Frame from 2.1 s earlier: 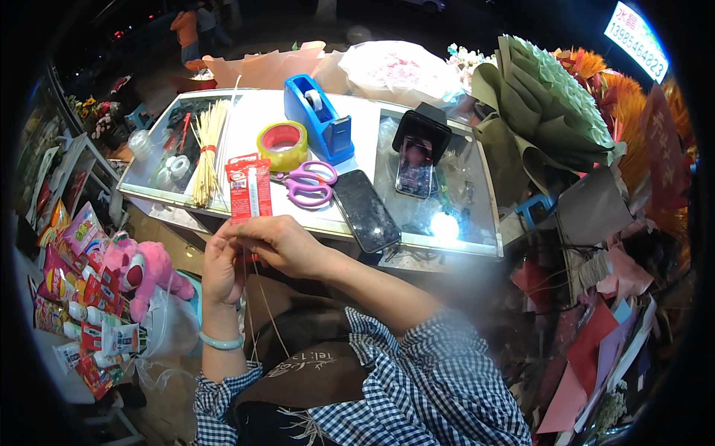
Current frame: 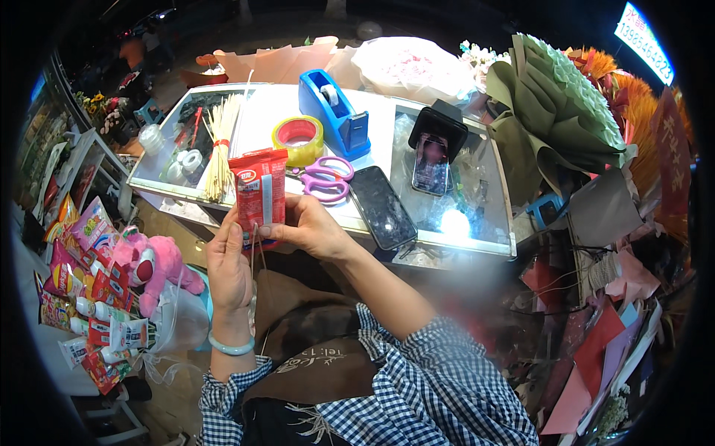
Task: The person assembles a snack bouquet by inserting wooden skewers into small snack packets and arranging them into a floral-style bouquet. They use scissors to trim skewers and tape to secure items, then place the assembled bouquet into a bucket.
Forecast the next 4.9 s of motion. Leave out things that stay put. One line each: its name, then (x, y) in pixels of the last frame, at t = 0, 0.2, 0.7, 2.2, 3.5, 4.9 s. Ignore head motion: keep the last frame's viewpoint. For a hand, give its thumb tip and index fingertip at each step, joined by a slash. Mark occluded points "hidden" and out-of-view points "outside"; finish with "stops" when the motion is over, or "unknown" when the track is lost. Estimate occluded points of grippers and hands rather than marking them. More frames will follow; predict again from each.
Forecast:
red snack packet: (259, 195) (260, 199) (255, 225) (222, 211) (215, 203) (241, 198)
pair of wooden skewers: (258, 268) (258, 263) (258, 270) (270, 288) (274, 273) (318, 277)
left hand: (232, 224)/(246, 203) (229, 225)/(247, 203) (232, 228)/(255, 208) (231, 230)/(243, 216) (218, 219)/(229, 206) (249, 217)/(260, 212)
right hand: (261, 232)/(254, 211) (263, 237)/(253, 215) (263, 258)/(251, 234) (306, 159)/(311, 146) (368, 125)/(369, 124) (268, 232)/(276, 226)

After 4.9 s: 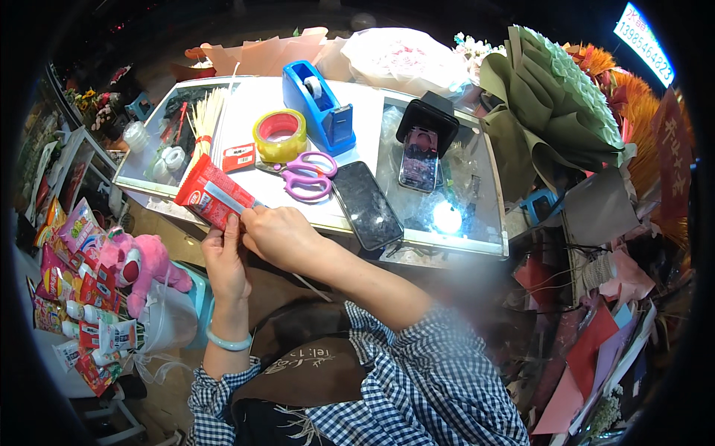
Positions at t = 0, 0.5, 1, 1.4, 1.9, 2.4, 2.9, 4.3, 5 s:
red snack packet: (220, 197) (219, 199) (209, 202) (211, 203) (214, 206) (227, 217) (215, 204) (201, 203) (199, 204)
pair of wooden skewers: (299, 279) (292, 271) (284, 263) (285, 263) (289, 274) (296, 292) (287, 271) (242, 276) (260, 289)
left hand: (228, 217)/(240, 212) (235, 218)/(243, 215) (217, 221)/(230, 222) (218, 223)/(229, 215) (244, 243)/(246, 234) (255, 260)/(256, 245) (248, 241)/(248, 233) (218, 228)/(226, 205) (209, 225)/(219, 202)
right hand: (248, 232)/(256, 226) (249, 232)/(263, 219) (256, 231)/(261, 218) (259, 229)/(264, 223) (273, 228)/(269, 236) (278, 248)/(277, 257) (270, 238)/(272, 241) (293, 161)/(296, 146) (336, 101)/(329, 104)

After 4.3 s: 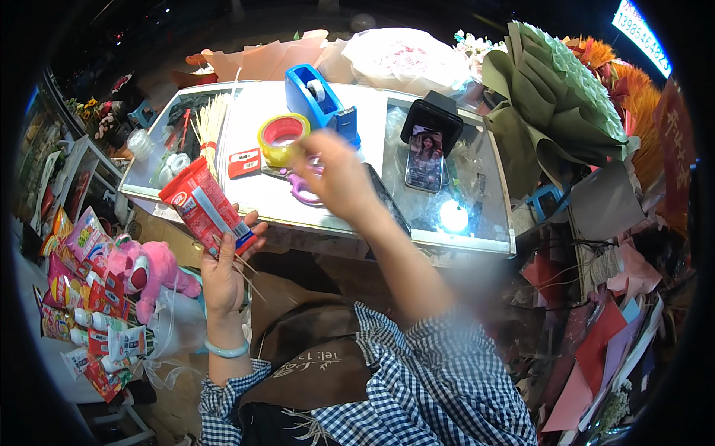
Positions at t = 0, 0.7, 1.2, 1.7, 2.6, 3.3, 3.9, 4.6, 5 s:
red snack packet: (208, 210) (206, 210) (216, 210) (228, 203) (245, 202) (271, 174) (256, 181) (199, 202) (208, 208)
pair of wooden skewers: (251, 281) (269, 293) (276, 294) (281, 273) (294, 273) (287, 256) (274, 265) (265, 289) (259, 304)
left hand: (226, 234)/(233, 210) (217, 231)/(226, 208) (214, 227)/(232, 206) (218, 221)/(249, 200) (233, 225)/(264, 208) (258, 240)/(247, 229) (254, 244)/(256, 240) (213, 233)/(222, 213) (204, 238)/(223, 222)
right hand: (299, 166)/(301, 150) (340, 103)/(332, 107) (361, 136)/(362, 140) (301, 234)/(279, 193) (283, 229)/(294, 185) (286, 226)/(287, 213) (273, 239)/(270, 232) (339, 99)/(349, 100) (345, 103)/(341, 105)

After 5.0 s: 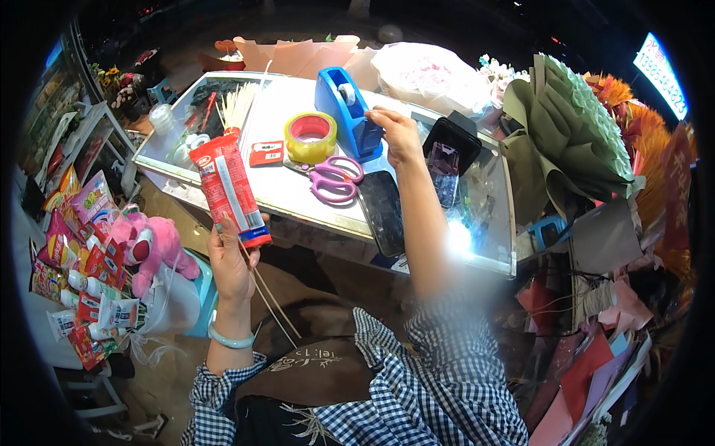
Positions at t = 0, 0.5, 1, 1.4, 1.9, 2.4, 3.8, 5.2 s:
red snack packet: (230, 190) (234, 184) (242, 183) (245, 188) (241, 186) (244, 186) (224, 188) (191, 155)
pair of wooden skewers: (266, 292) (288, 257) (296, 261) (297, 263) (295, 252) (311, 265) (273, 238) (267, 248)
left hand: (222, 219)/(242, 206) (238, 210)/(251, 201) (251, 212)/(264, 202) (267, 219)/(268, 207) (263, 216)/(265, 207) (259, 215)/(264, 202) (248, 220)/(260, 216) (246, 215)/(252, 216)
right hand: (374, 110)/(369, 111) (390, 148)/(395, 153) (276, 233)/(279, 234) (276, 229)/(285, 231) (286, 227)/(281, 230) (290, 230)/(279, 227) (276, 251)/(281, 262) (342, 194)/(338, 171)

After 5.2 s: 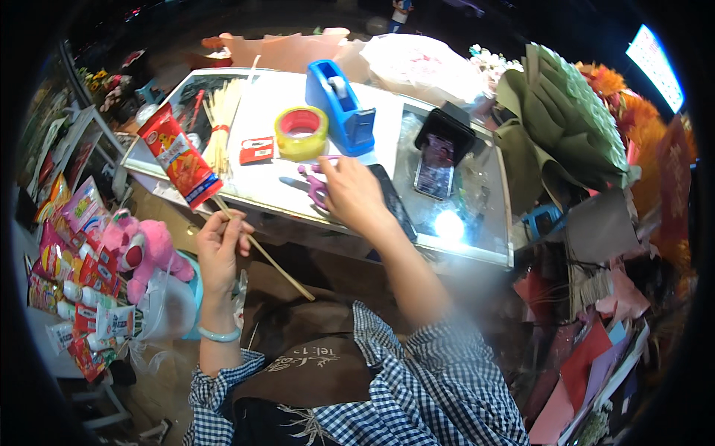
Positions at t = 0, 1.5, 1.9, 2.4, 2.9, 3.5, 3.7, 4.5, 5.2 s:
red snack packet: (179, 156) (161, 135) (183, 117) (175, 126) (181, 118) (183, 124) (181, 127) (283, 161) (265, 200)
pair of wooden skewers: (260, 248) (239, 154) (242, 147) (238, 151) (235, 145) (221, 176) (223, 187) (272, 232) hidden
purple-handled scissors: (318, 183) (276, 199) (279, 194) (274, 191) (282, 184) (284, 185) (287, 183) (319, 171) (319, 171)
left hand: (237, 215)/(244, 216) (234, 149)/(243, 157) (238, 140)/(246, 145) (233, 143)/(241, 145) (233, 139)/(240, 144) (223, 165)/(233, 165) (224, 180)/(234, 179) (271, 244)/(278, 242) (259, 251)/(268, 254)
right hand: (334, 189)/(330, 166) (259, 179)/(256, 199) (255, 181)/(265, 197) (254, 164)/(256, 191) (259, 179)/(267, 189) (283, 194)/(289, 165) (290, 192)/(290, 158) (283, 159)/(269, 170) (273, 183)/(263, 217)

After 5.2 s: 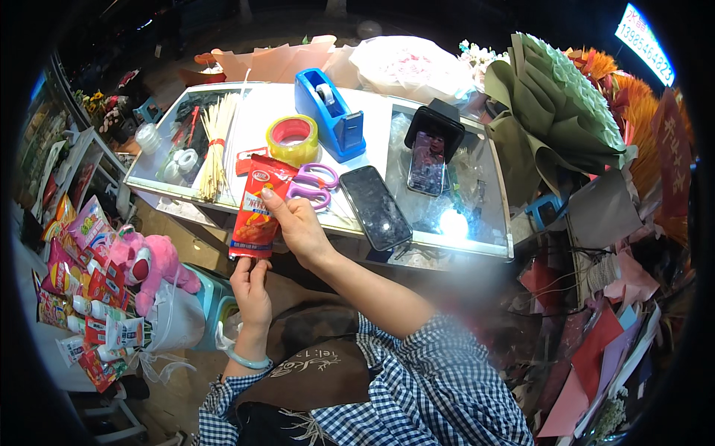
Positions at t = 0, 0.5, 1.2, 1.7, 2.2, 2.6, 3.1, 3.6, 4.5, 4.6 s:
red snack packet: (260, 207) (261, 223) (262, 226) (264, 227) (268, 229) (269, 224) (275, 221) (274, 225) stops
left hand: (258, 257)/(267, 260) (241, 256)/(264, 270) (221, 257)/(255, 266) (225, 255)/(257, 268) (231, 256)/(260, 269) (241, 258)/(260, 268) (254, 260)/(263, 267) (264, 261)/(267, 261) stops
right hand: (266, 191)/(259, 224) (268, 183)/(254, 195) (270, 180)/(260, 200) (266, 185)/(257, 195) (272, 182)/(260, 194) (276, 175)/(267, 187) (284, 168)/(273, 183) (282, 169)/(271, 184) (278, 175)/(269, 189) (278, 174)/(269, 188)

